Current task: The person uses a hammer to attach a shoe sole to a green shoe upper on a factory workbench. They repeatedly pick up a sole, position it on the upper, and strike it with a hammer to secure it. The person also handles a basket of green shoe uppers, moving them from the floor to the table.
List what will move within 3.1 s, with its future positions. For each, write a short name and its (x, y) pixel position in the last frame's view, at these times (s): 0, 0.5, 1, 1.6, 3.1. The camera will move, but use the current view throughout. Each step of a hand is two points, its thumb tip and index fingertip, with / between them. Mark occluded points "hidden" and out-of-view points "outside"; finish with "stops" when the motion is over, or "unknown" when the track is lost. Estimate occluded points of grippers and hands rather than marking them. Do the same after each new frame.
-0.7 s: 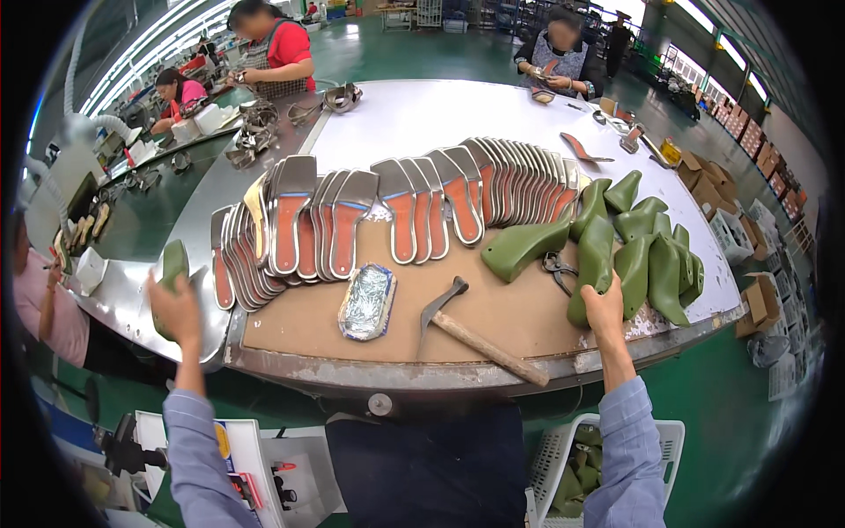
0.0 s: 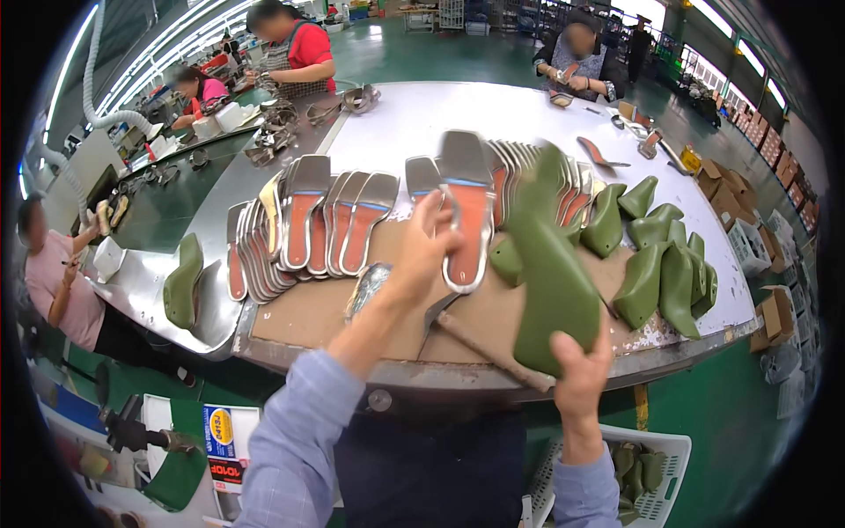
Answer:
green shoe last: (552, 267) (320, 345) (315, 381) (325, 376) (311, 379)
orange and gray insole with yellow underside: (466, 211) (308, 238) (310, 398) (324, 395) (299, 385)
wooden-handled hammer: (481, 345) (481, 345) (481, 345) (481, 345) (453, 393)
left hand: (453, 239)/(435, 189) (275, 310)/(325, 285) (254, 374)/(242, 351) (381, 290)/(380, 286) (366, 397)/(369, 389)
right hand: (555, 333)/(574, 285) (374, 376)/(402, 313) (370, 411)/(354, 389) (366, 412)/(350, 387) (470, 466)/(468, 427)

